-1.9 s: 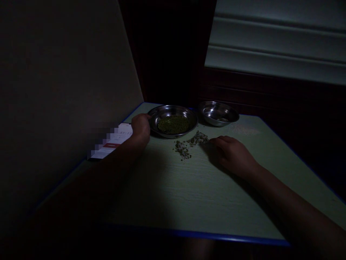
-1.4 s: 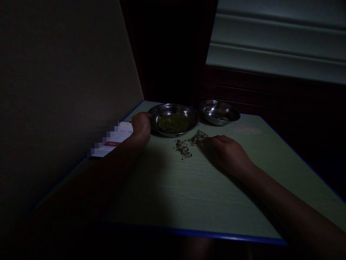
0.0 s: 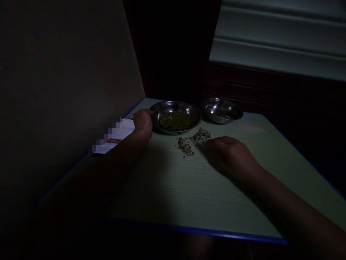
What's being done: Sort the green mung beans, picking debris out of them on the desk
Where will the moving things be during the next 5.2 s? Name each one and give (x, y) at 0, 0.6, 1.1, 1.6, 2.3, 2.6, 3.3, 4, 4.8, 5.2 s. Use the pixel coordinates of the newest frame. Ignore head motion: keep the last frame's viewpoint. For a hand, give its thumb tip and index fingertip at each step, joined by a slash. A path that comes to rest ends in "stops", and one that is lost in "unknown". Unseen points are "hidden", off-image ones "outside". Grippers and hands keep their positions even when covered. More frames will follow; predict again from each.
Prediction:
small spoon: (201, 144) (204, 138) (203, 139) (200, 140) (199, 142) (199, 145) (199, 151) (202, 152) (209, 156) (200, 155)
right hand: (217, 153)/(205, 147) (214, 146)/(201, 142) (213, 148)/(200, 143) (212, 147)/(198, 142) (209, 147)/(198, 146) (212, 148)/(201, 147) (214, 150)/(200, 150) (217, 152)/(204, 152) (222, 154)/(207, 158) (220, 167)/(203, 155)

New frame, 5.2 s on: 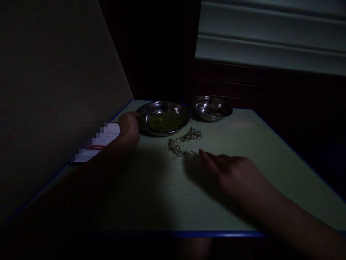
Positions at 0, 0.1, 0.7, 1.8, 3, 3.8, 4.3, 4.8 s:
small spoon: (192, 155) (188, 167) (202, 148) (204, 135) (213, 119) (221, 122) (201, 133) (184, 148)
right hand: (212, 165)/(195, 154) (203, 178)/(190, 165) (213, 159)/(201, 151) (213, 146)/(209, 140) (221, 134)/(215, 123) (228, 131)/(224, 122) (214, 139)/(202, 131) (201, 158)/(184, 147)

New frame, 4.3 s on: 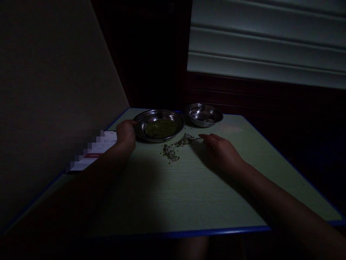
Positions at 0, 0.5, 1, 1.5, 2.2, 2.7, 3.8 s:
small spoon: (195, 139) (179, 154) (172, 161) (182, 149) (186, 148) (190, 149) (186, 151)
right hand: (207, 144)/(196, 137) (196, 162)/(179, 152) (186, 168)/(170, 162) (196, 158)/(181, 148) (200, 156)/(185, 146) (204, 157)/(190, 147) (202, 158)/(187, 149)

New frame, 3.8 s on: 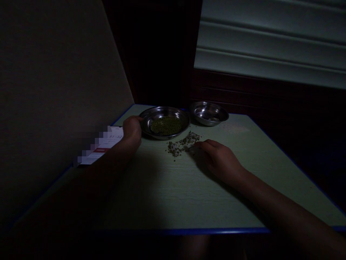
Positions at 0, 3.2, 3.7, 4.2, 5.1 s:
right hand: (206, 157)/(191, 147) (200, 151)/(187, 149) stops

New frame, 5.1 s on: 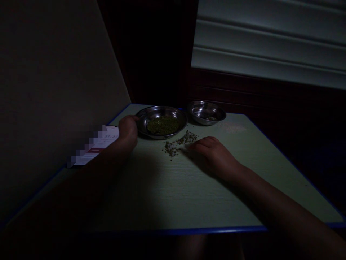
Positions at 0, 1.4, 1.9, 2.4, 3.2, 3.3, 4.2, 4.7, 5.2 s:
small spoon: (183, 149) (193, 160) (192, 154) (190, 149) (191, 145) (187, 150) (191, 146) (190, 141) (189, 144)
right hand: (196, 152)/(185, 151) (204, 165)/(194, 162) (206, 160)/(194, 156) (204, 154)/(191, 150) (203, 151)/(190, 145) (199, 155)/(185, 150) (200, 152)/(189, 147) (201, 148)/(189, 140) (199, 153)/(186, 143)

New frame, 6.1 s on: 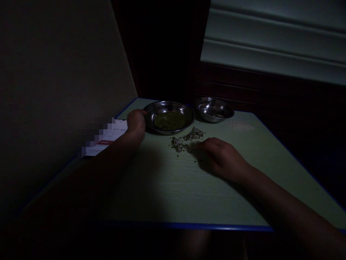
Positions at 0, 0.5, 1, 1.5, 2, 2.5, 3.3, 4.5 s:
small spoon: (192, 148) (194, 143) (191, 143) (202, 135) (192, 140) (190, 145) (201, 138) (187, 152)
right hand: (204, 158)/(192, 151) (208, 151)/(194, 146) (201, 146)/(188, 141) (211, 138)/(199, 131) (203, 145)/(189, 138) (203, 151)/(193, 145) (215, 146)/(203, 140) (204, 164)/(187, 153)

